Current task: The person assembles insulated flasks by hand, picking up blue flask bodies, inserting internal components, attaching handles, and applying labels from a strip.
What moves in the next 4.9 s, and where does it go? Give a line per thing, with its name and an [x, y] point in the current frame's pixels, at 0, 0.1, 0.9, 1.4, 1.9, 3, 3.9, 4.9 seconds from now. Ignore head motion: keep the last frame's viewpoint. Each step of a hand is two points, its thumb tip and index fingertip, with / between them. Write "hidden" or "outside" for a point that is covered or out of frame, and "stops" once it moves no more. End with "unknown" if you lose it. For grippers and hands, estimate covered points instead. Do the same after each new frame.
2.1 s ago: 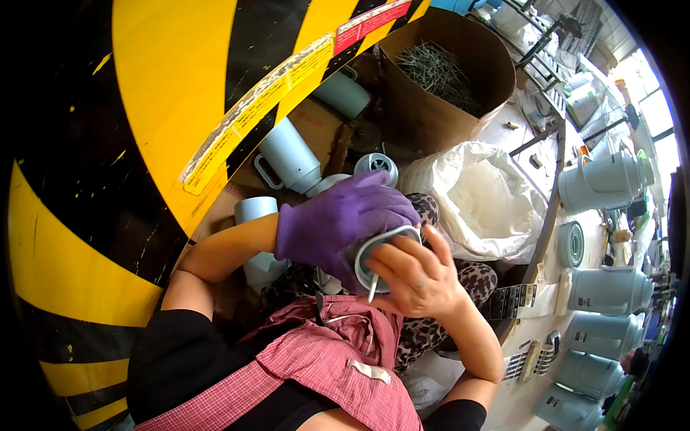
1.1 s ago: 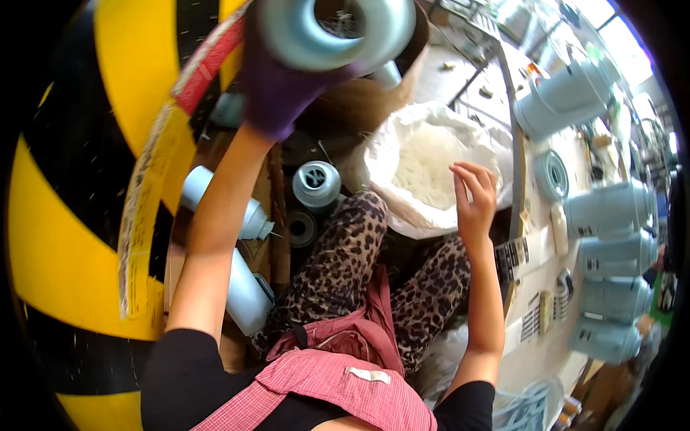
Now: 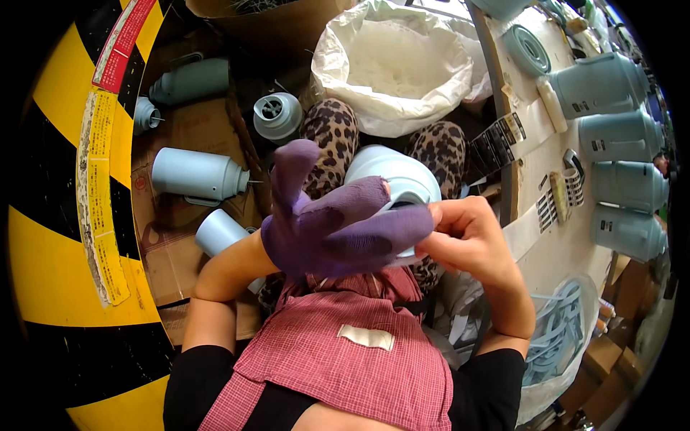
light blue flask body: [394, 194] [394, 194] [404, 198] [398, 199] [377, 143] [386, 186] [385, 183] [371, 177]
black and pink rectangular label: hidden hidden hidden hidden hidden hidden [387, 256] [361, 241]
white sealing ring: [423, 224] [420, 224] [406, 220] [395, 218] hidden hidden hidden hidden
left hand: [389, 235]/[399, 219] [397, 244]/[398, 237] [409, 233]/[387, 187] [402, 231]/[386, 213] [332, 23]/[337, 15] [358, 195]/[350, 149] [364, 256]/[375, 238] [377, 69]/[387, 62]
right hand: [417, 228]/[418, 235] [417, 221]/[420, 193] [416, 224]/[420, 215] [407, 221]/[411, 214] [519, 134]/[527, 132] [524, 139]/[524, 139] [402, 250]/[409, 232] [554, 206]/[558, 197]

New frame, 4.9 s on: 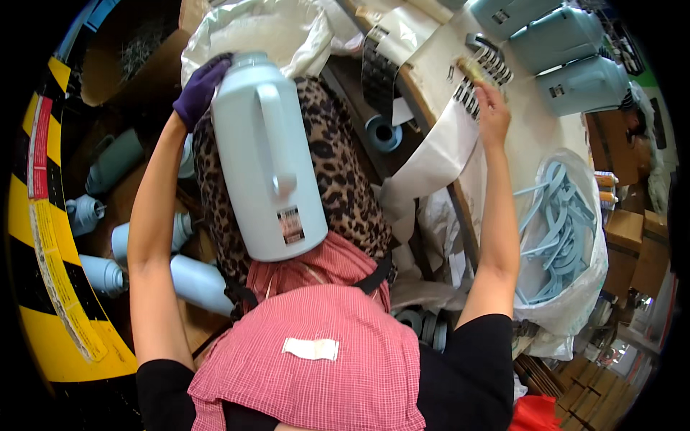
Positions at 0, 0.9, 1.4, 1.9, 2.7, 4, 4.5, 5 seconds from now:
light blue flask body: [267, 162] [258, 145] [261, 150] [268, 165] [282, 170] [266, 184] [254, 146] [356, 177]
narrow black label: hidden hidden hidden [322, 153] [267, 121] [209, 133] [175, 143] [260, 169]
left hand: [222, 67]/[231, 57] [415, 174]/[442, 151] [221, 50]/[226, 44] [202, 113]/[214, 112] [245, 128]/[236, 131] [227, 64]/[240, 64] [146, 97]/[169, 84] [248, 137]/[265, 123]
right hand: [477, 91]/[477, 81] [464, 104]/[464, 95] [454, 107]/[457, 99] [345, 157]/[344, 146] [276, 117]/[281, 112] [434, 324]/[442, 319] [423, 323]/[436, 316] [500, 339]/[531, 281]

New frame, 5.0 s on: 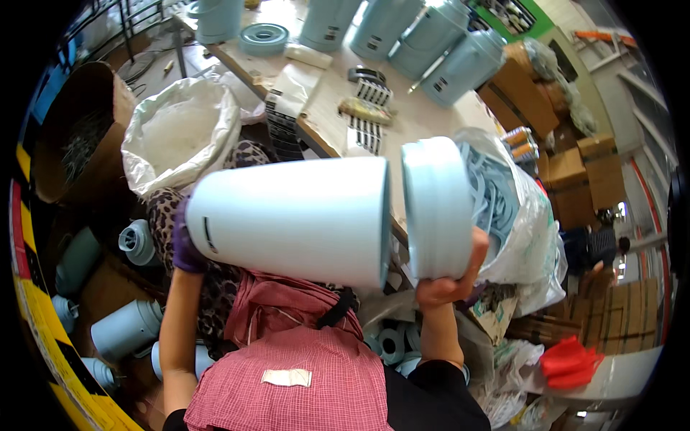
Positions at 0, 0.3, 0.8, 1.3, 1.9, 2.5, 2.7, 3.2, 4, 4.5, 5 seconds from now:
light blue flask body: [289, 221] [273, 220] [216, 214] [258, 201] [192, 229] [182, 235] [181, 239] [232, 266] [202, 299] [221, 296] [194, 242]
light blue round base cap: [437, 207] [378, 206] [341, 204] [357, 195] [279, 242] [271, 228] [271, 226] [252, 207] [178, 238] [188, 237] [327, 165]
light blue U-shaped carry handle: hidden hidden hidden hidden hidden [469, 157] [507, 143] [269, 82] [179, 182] [199, 179] [238, 9]
narrow black label: [209, 235] [202, 246] [150, 274] [179, 245] hidden hidden hidden hidden hidden hidden hidden
left hand: [194, 210]/[204, 195] [201, 229]/[202, 213] [109, 246]/[87, 207] [120, 239]/[121, 207] [123, 226]/[100, 169] [85, 246]/[81, 192] [91, 252]/[78, 204] [263, 349]/[192, 293] [199, 280]/[206, 248] [211, 260]/[218, 236] [104, 199]/[130, 169]
right hand: [449, 285]/[456, 234] [380, 271]/[386, 230] [385, 189]/[350, 161] [390, 175]/[366, 145] [462, 190]/[465, 185] [467, 191]/[467, 182] [500, 186]/[505, 177] [361, 129]/[346, 98] [286, 198]/[280, 149] [297, 199]/[296, 164] [237, 133]/[214, 133]

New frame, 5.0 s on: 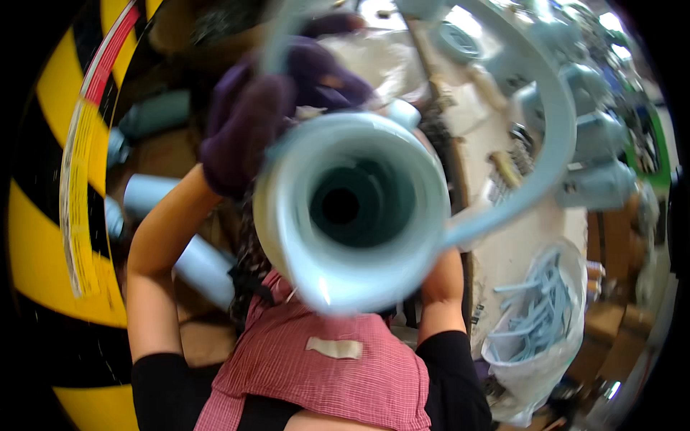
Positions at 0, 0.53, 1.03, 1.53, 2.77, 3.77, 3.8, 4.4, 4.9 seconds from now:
light blue flask body: [350, 210] [582, 219] stops
light blue flask body: [205, 272] [205, 272] [205, 272] [205, 272] [303, 97] [312, 228] [312, 232] outside [170, 109]
light blue round base cap: [450, 196] [527, 212] [548, 221] stops
light blue U-shaped carry handle: [507, 32] [570, 259] hidden hidden hidden hidden hidden hidden hidden
left hand: [281, 100]/[329, 91] [311, 216]/[308, 203] [319, 233]/[314, 232] [269, 201]/[260, 177] [195, 216]/[177, 194] [302, 248]/[305, 138] [304, 248]/[306, 137] unknown
right hand: [417, 124]/[390, 104] [578, 263]/[579, 258] [470, 207]/[480, 195] [350, 219]/[345, 202] [423, 117]/[412, 110] [296, 255]/[302, 225] [296, 254]/[302, 225] [355, 70]/[349, 50] [316, 92]/[315, 91]

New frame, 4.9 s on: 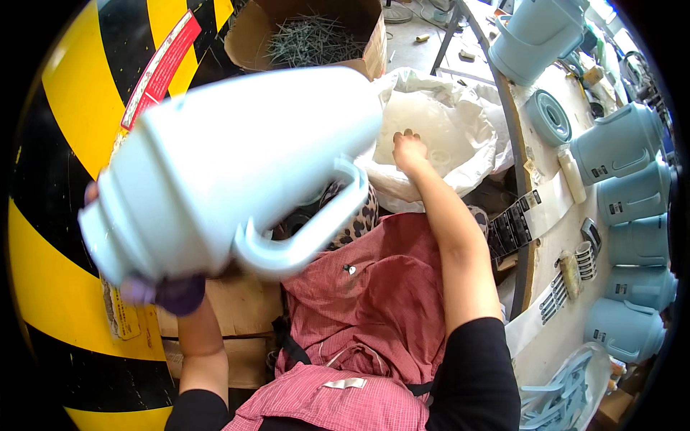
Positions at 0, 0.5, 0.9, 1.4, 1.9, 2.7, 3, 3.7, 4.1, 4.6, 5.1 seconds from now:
light blue flask body: [232, 172] [414, 314] [396, 340] [396, 340] [397, 352] [413, 337] [412, 327] [403, 335] [389, 285] [394, 264] [399, 273]
white sealing ring: hidden hidden [414, 142] [402, 360] [393, 366] [416, 339] [412, 341] [403, 347] hidden hidden hidden
left hand: [133, 282]/[98, 179] [398, 382]/[384, 347] [299, 394]/[310, 308] [377, 329]/[375, 345] [383, 368]/[356, 343] [422, 379]/[397, 326] [420, 357]/[403, 317] [402, 375]/[388, 360] [401, 152]/[409, 155] [419, 157]/[410, 143] [371, 375]/[378, 329]
right hand: [398, 146]/[396, 143] [416, 162]/[413, 156] [423, 146]/[422, 145] [424, 333]/[426, 274] [417, 349]/[398, 318] [430, 376]/[433, 360] [430, 336]/[431, 326] [436, 372]/[425, 359] [531, 191]/[542, 189] [535, 200]/[540, 197] [453, 337]/[460, 323]

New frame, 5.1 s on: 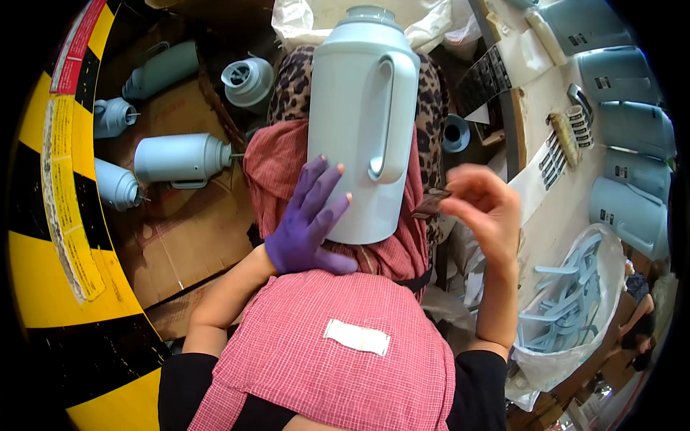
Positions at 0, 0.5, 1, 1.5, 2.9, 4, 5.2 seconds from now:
light blue flask body: [361, 129] [362, 125] [356, 125] [340, 138] [359, 129] [364, 133] [330, 123]
black and pink rectangular label: [430, 204] [369, 208] [360, 208] [350, 229] hidden hidden hidden
narrow black label: hidden hidden hidden hidden hidden [372, 97] [305, 58]
left hand: [356, 261]/[349, 196] [353, 224]/[364, 210] [344, 228]/[360, 227] [316, 17]/[329, 16] [271, 122]/[278, 110] [337, 78]/[326, 80] [309, 18]/[318, 1]
right hand: [445, 195]/[449, 176] [382, 205]/[395, 192] [432, 217]/[442, 184] [540, 156]/[546, 150] [547, 156]/[549, 155] [379, 93]/[392, 90] [453, 328]/[450, 325]

